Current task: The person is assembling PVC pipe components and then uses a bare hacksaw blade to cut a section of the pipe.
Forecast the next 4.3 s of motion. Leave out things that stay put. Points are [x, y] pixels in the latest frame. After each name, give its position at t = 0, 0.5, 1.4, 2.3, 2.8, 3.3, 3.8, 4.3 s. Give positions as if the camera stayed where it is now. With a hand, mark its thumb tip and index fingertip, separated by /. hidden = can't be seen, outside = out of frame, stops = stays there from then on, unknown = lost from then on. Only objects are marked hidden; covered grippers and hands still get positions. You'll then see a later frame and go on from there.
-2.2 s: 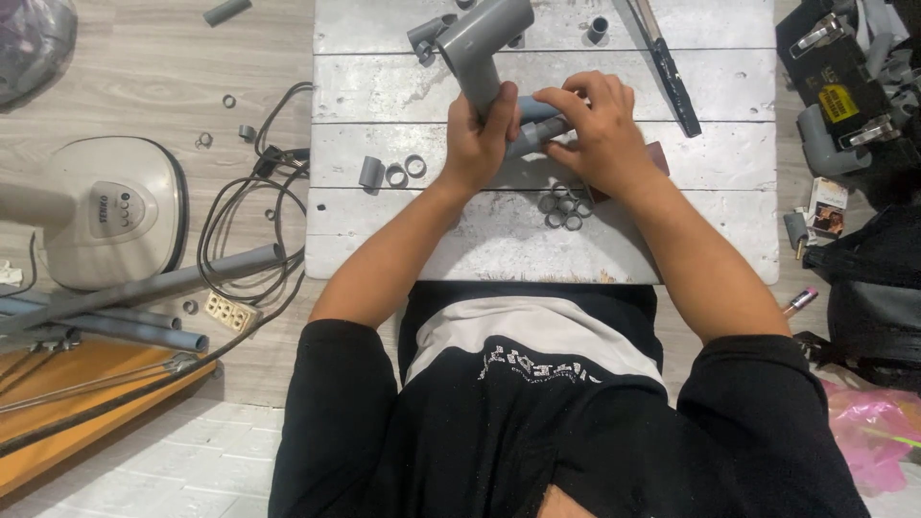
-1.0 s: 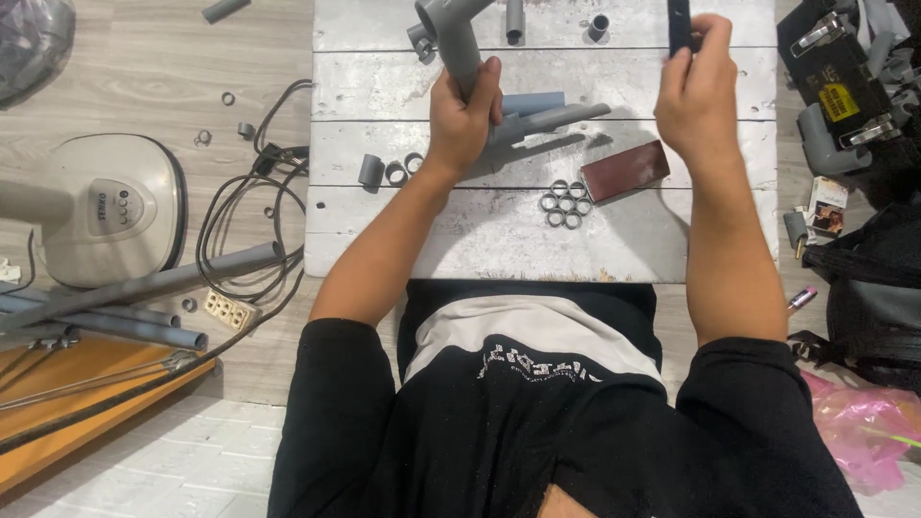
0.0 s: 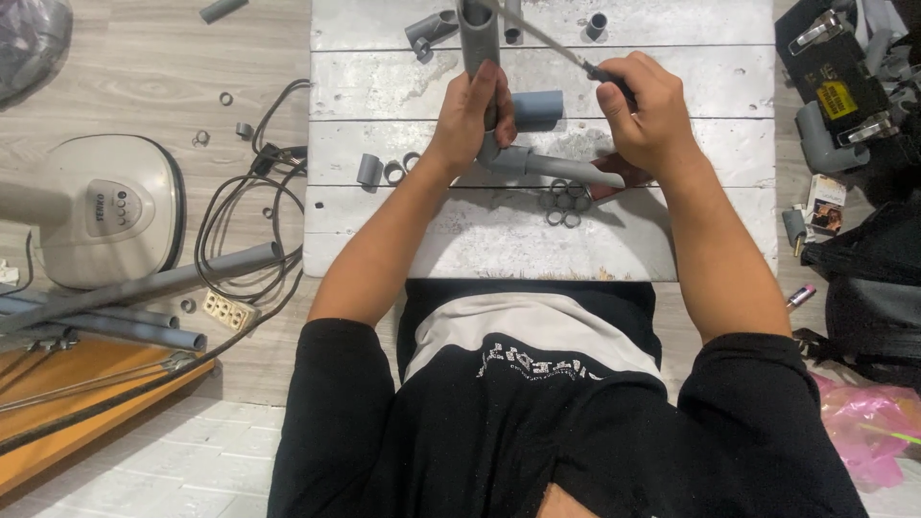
gray PVC pipe assembly with elbow and tee: [485, 98] [476, 90] [502, 101] [500, 103] [504, 100] stops
hacksaw blade with black taped handle: [558, 49] [513, 51] [499, 80] stops
left hand: [491, 65]/[503, 110] [493, 57]/[495, 85] [528, 95]/[516, 126] [519, 93]/[515, 130] [521, 96]/[512, 145] [527, 96]/[508, 149] stops
right hand: [601, 85]/[597, 74] [595, 89]/[599, 77] [579, 108]/[587, 91] [588, 102]/[590, 90] [592, 101]/[590, 87] [587, 101]/[588, 92] [583, 103]/[586, 92] [581, 106]/[585, 94]

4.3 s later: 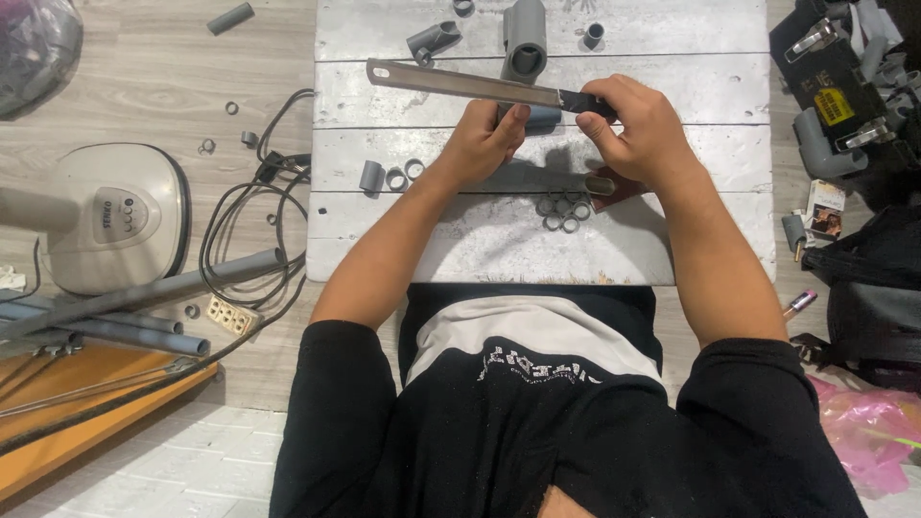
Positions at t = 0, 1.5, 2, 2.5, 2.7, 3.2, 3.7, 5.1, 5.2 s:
gray PVC pipe assembly with elbow and tee: [508, 111] [493, 92] [490, 91] [494, 90] [494, 90] [497, 91] stops
hacksaw blade with black taped handle: [497, 88] hidden [863, 77] [851, 70] [838, 70] [856, 73] [839, 78] [852, 81] [834, 83]
left hand: [527, 106]/[504, 156] [510, 79]/[511, 119] [505, 76]/[507, 111] [510, 78]/[512, 108] [511, 79]/[514, 103] [514, 82]/[516, 103] stops
right hand: [579, 113]/[582, 102] [885, 85]/[894, 80] [881, 50]/[868, 67] [880, 42]/[852, 60] [848, 48]/[821, 66] [887, 45]/[854, 67] [851, 54]/[821, 73] [861, 56]/[835, 76] [832, 62]/[812, 80]

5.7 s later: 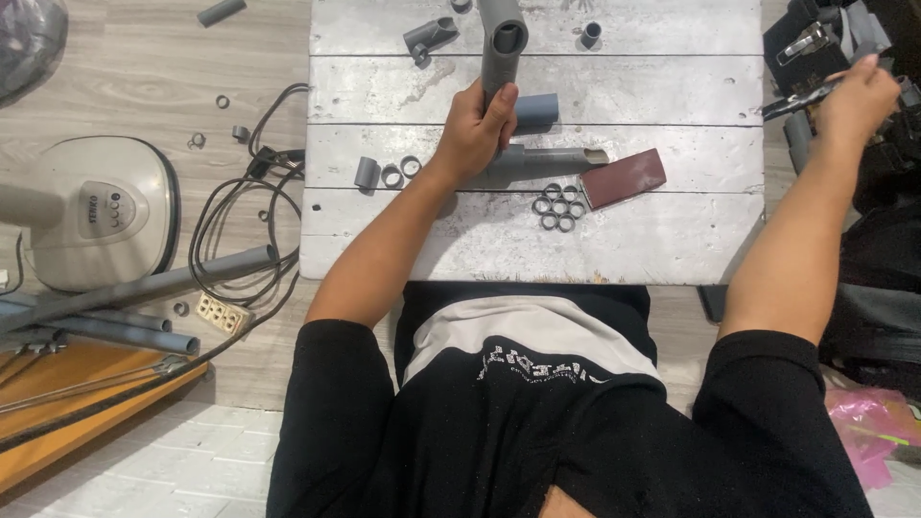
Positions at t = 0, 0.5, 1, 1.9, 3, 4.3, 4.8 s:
hacksaw blade with black taped handle: [845, 83] [844, 88] [840, 80] [826, 84] [827, 88] [822, 94] [819, 93]
right hand: [871, 57]/[839, 76] [879, 60]/[834, 83] [868, 46]/[837, 77] [833, 60]/[811, 79] [831, 59]/[815, 86] [828, 71]/[806, 91] [820, 66]/[793, 88]

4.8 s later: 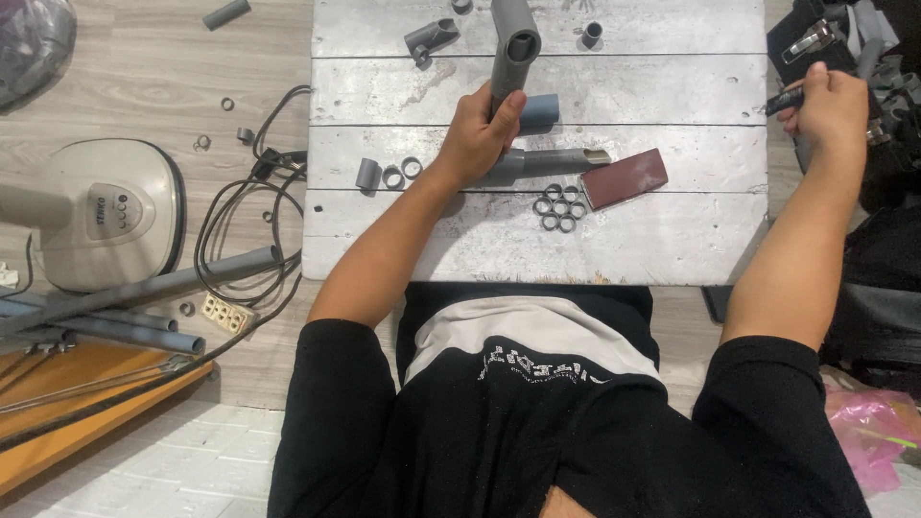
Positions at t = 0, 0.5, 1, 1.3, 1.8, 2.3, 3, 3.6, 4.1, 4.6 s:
hacksaw blade with black taped handle: [826, 89] [829, 86] [820, 87] [838, 82] [820, 85] [827, 80] [835, 78] [814, 85] [848, 70] [876, 58]
left hand: [522, 96]/[516, 117] [522, 96]/[514, 117] [522, 96]/[514, 118] [523, 97]/[514, 117] [523, 96]/[515, 118] [522, 97]/[514, 116] [522, 97]/[513, 119] [522, 98]/[514, 118] [527, 99]/[518, 119] [523, 95]/[521, 88]
right hand: [827, 62]/[799, 84] [830, 60]/[807, 86] [814, 62]/[790, 87] [849, 54]/[817, 79] [811, 65]/[790, 87] [820, 56]/[795, 78] [840, 50]/[799, 81] [813, 59]/[787, 86] [883, 36]/[843, 67] [896, 23]/[874, 21]

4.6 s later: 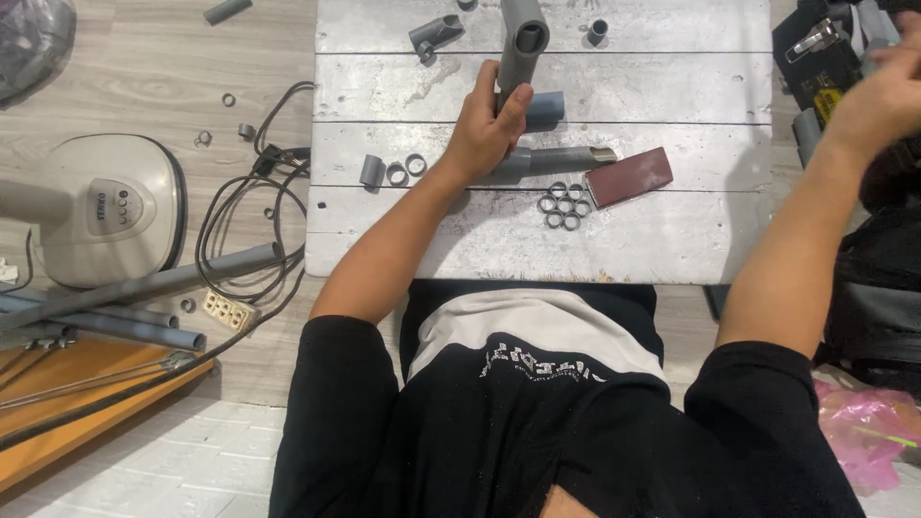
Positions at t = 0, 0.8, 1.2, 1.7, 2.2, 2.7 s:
hacksaw blade with black taped handle: [885, 55] [532, 50] [568, 37] [528, 39] [536, 40] [537, 53]
left hand: [528, 89]/[526, 82] [524, 73]/[523, 60] [525, 69]/[519, 51] [523, 70]/[521, 51] [526, 70]/[527, 50] [531, 72]/[516, 42]
right hand: [906, 20]/[884, 17] [601, 69]/[595, 56] [630, 55]/[630, 41] [620, 63]/[622, 42] [622, 62]/[617, 45] [602, 89]/[612, 80]

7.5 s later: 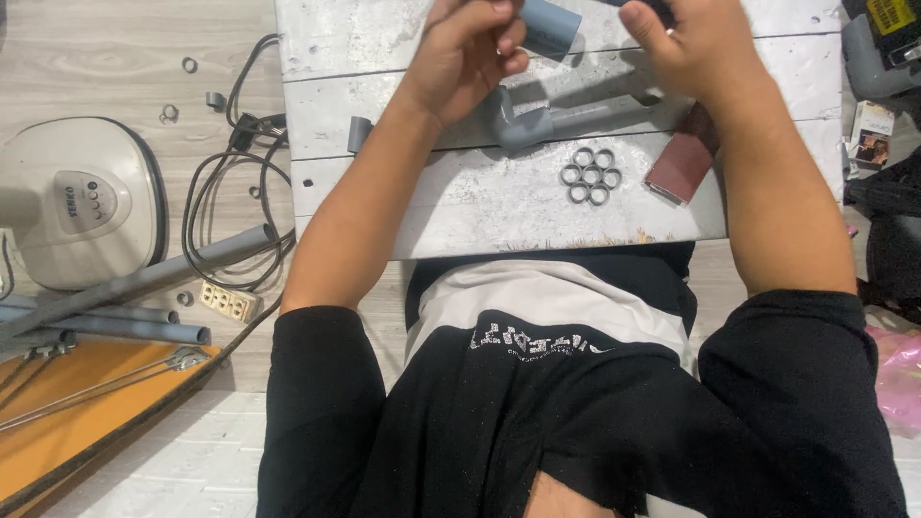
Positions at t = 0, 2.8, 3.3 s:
gray PVC pipe assembly with elbow and tee: [504, 58] [511, 71] [512, 76]
left hand: [512, 13]/[495, 13] [516, 67]/[524, 58] [524, 69]/[529, 62]

